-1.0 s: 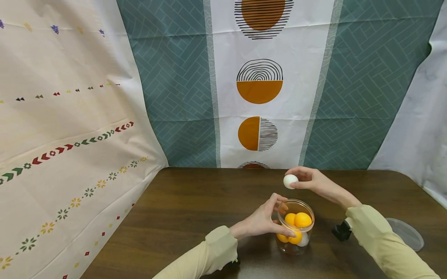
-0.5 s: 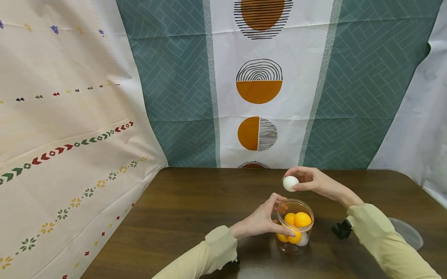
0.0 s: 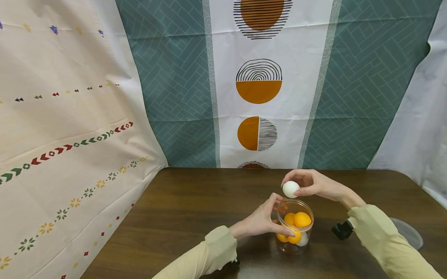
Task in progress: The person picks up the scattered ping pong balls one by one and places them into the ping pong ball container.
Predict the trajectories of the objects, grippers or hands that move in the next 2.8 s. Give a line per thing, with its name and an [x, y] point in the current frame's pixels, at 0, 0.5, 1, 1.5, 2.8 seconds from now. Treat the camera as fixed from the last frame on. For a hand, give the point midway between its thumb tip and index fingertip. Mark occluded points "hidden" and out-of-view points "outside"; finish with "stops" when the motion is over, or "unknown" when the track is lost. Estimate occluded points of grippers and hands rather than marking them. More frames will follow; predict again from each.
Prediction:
white ping pong ball: [291, 189] [291, 194] [293, 195] [295, 210] [285, 217]
right hand: [289, 189] [289, 193] [290, 194] [291, 195] [294, 178]

